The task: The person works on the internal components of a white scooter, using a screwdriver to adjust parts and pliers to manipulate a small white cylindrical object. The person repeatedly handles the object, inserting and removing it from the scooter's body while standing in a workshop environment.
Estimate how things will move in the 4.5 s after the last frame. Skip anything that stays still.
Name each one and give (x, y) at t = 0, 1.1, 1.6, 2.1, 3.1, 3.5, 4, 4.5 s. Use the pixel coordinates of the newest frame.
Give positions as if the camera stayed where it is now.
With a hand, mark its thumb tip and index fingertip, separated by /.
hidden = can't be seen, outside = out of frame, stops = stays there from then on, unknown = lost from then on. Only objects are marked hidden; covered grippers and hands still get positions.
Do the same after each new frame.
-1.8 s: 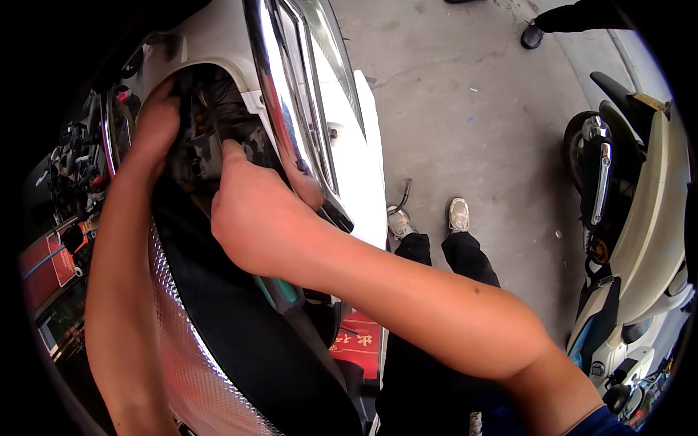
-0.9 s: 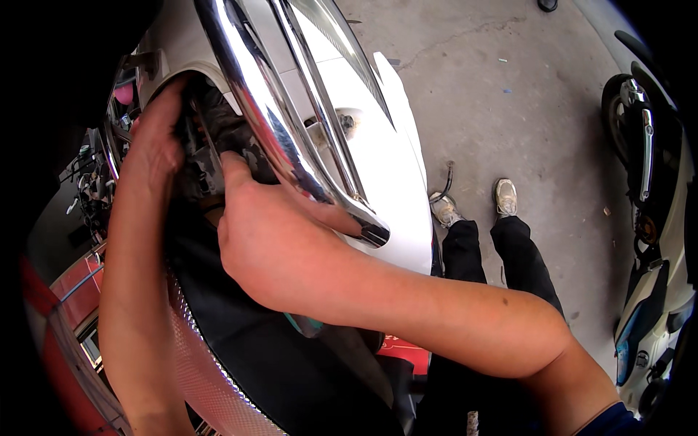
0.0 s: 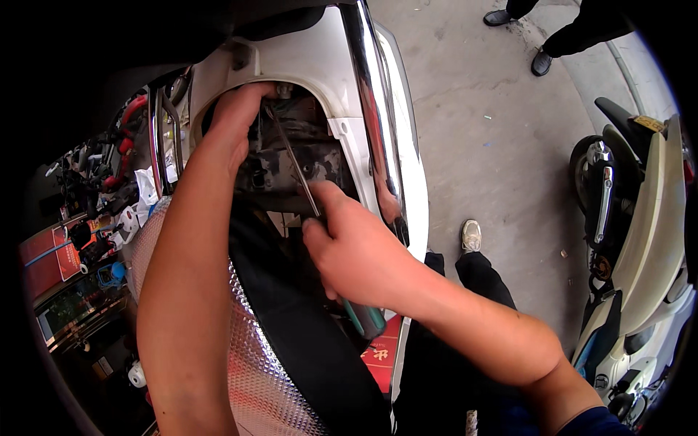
long screwdriver with green and black handle: (321, 221) (346, 211) (518, 239) (484, 226) (460, 194) hidden hidden hidden
small white cylindrical bulb socket: (282, 92) (287, 98) (313, 106) (309, 103) hidden hidden hidden (324, 121)
left hand: (274, 88)/(272, 85) (280, 86)/(283, 93) (294, 96)/(283, 89) (298, 90)/(290, 86) (305, 103)/(298, 79) (315, 98)/(308, 72) (293, 95)/(303, 101) (300, 126)/(310, 112)
right hand: (312, 226)/(308, 202) (340, 225)/(334, 210) (497, 249)/(493, 252) (482, 224)/(482, 229) (324, 103)/(326, 99) (326, 111)/(334, 89) (291, 127)/(314, 107) (315, 123)/(332, 111)

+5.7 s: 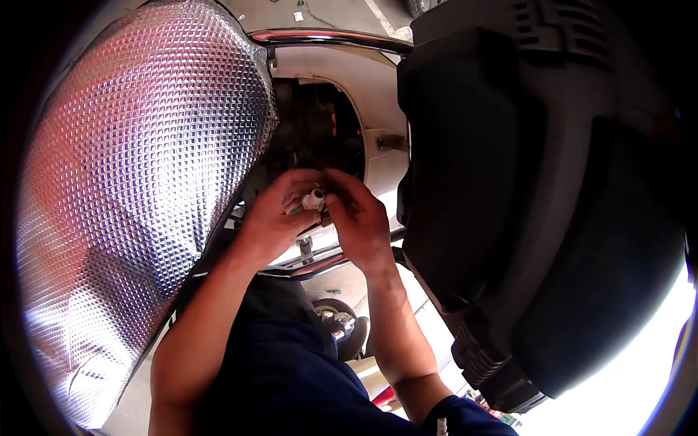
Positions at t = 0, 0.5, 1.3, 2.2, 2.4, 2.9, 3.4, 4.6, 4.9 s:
small white cylindrical bulb socket: (314, 201) (312, 194) (339, 206) (334, 203) (333, 205) (320, 183) (324, 201) (324, 194) (323, 192)
left hand: (318, 216)/(320, 174) (313, 214)/(313, 162) (327, 191)/(336, 174) (323, 191)/(331, 188) (322, 189)/(331, 184) (308, 167)/(319, 167) (319, 189)/(325, 182) (320, 207)/(329, 179) (321, 203)/(329, 180)
right hand: (330, 200)/(330, 177) (333, 203)/(330, 190) (334, 223)/(353, 215) (332, 213)/(344, 212) (330, 217)/(343, 214) (341, 239)/(343, 236) (350, 190)/(339, 191) (347, 185)/(338, 190) (347, 192)/(339, 190)

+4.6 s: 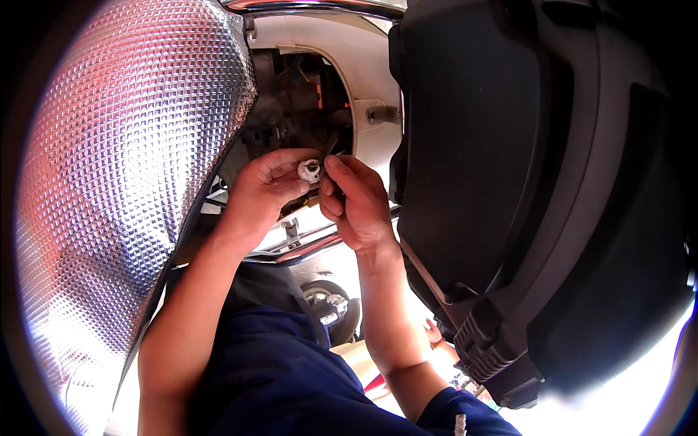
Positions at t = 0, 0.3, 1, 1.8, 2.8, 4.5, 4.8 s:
small white cylindrical bulb socket: (310, 171) (309, 169) (305, 171) (309, 184) (306, 183) (348, 164) (354, 175)
left hand: (306, 186)/(315, 155) (307, 181)/(315, 156) (302, 184)/(310, 159) (296, 172)/(296, 172) (290, 190)/(291, 188) (329, 152)/(336, 131) (340, 151)/(347, 137)
right hand: (334, 161)/(325, 166) (334, 168)/(326, 167) (319, 170)/(319, 159) (322, 174)/(322, 169) (321, 175)/(307, 186) (340, 175)/(356, 157) (345, 185)/(360, 171)

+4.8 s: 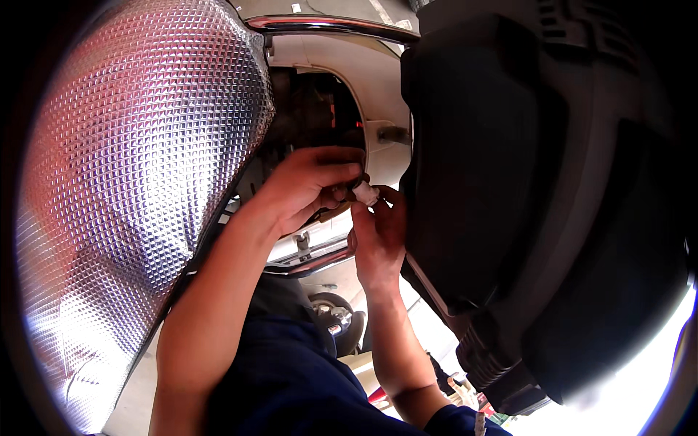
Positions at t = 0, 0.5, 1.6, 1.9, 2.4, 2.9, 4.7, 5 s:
small white cylindrical bulb socket: (365, 193) (362, 196) (347, 190) (346, 189) (345, 192) (345, 191) (308, 178) hidden
left hand: (353, 170)/(359, 155) (360, 173)/(365, 165) (314, 157)/(332, 148) (322, 163)/(338, 154) (324, 161)/(338, 156) (328, 160)/(341, 155) (169, 370)/(166, 354) (159, 413)/(143, 403)
right hand: (356, 203)/(371, 189) (343, 202)/(368, 197) (326, 196)/(355, 179) (327, 194)/(355, 178) (325, 199)/(353, 180) (325, 199)/(355, 180) (235, 235)/(231, 226) (147, 409)/(142, 404)

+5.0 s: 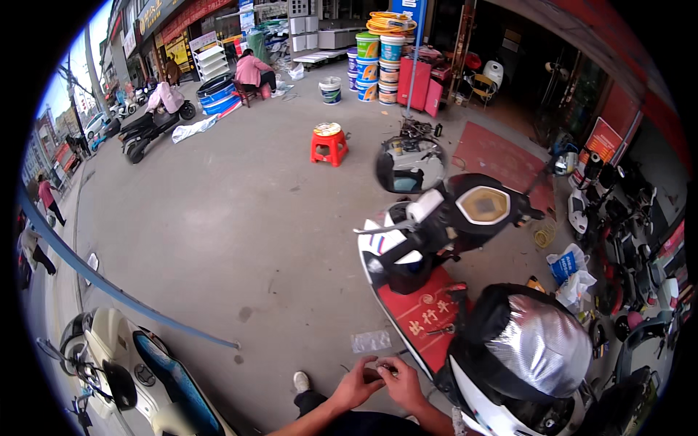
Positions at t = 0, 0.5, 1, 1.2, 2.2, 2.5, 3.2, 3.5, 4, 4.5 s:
large metal scissors: (473, 224) (473, 224) (473, 224) (473, 224) (473, 224) (474, 228) (479, 183) (436, 175) (325, 144) (255, 281)
left hand: (380, 382)/(375, 363) (254, 254)/(254, 248) (225, 246)/(227, 249) (274, 185)/(275, 187) (455, 199)/(456, 200) (470, 226)/(474, 224) (475, 180)/(478, 183) (434, 169)/(437, 179) (330, 172)/(323, 183) (267, 287)/(263, 299)
right hand: (381, 368)/(380, 362) (252, 226)/(254, 226) (339, 79)/(322, 75) (376, 58)/(361, 54) (418, 234)/(413, 235) (393, 220)/(388, 220) (468, 139)/(471, 149) (419, 46)/(436, 53) (313, 101)/(311, 104) (252, 268)/(248, 285)

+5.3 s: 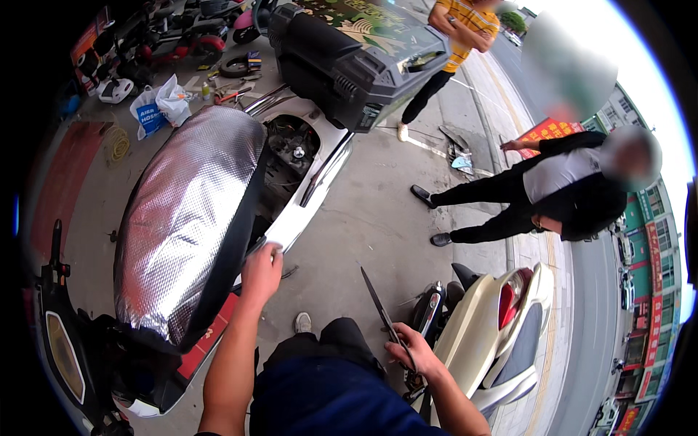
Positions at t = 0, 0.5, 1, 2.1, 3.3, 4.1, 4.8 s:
small white cylindrical bulb socket: (299, 153) (299, 153) (306, 151) (310, 152) (316, 152) (315, 157) (317, 151)
large metal scissors: (389, 325) (383, 220) (354, 174) (346, 175) (336, 166) (343, 175) (342, 179)
left hand: (279, 254)/(278, 250) (281, 155)/(283, 152) (304, 143)/(304, 142) (316, 144)/(319, 144) (322, 143)/(323, 145) (320, 149)/(324, 150) (317, 144)/(320, 144)
right hand: (387, 346)/(386, 332) (387, 227)/(385, 220) (357, 184)/(364, 176) (343, 182)/(353, 185) (334, 178)/(336, 184) (340, 182)/(348, 192) (344, 188)/(351, 190)

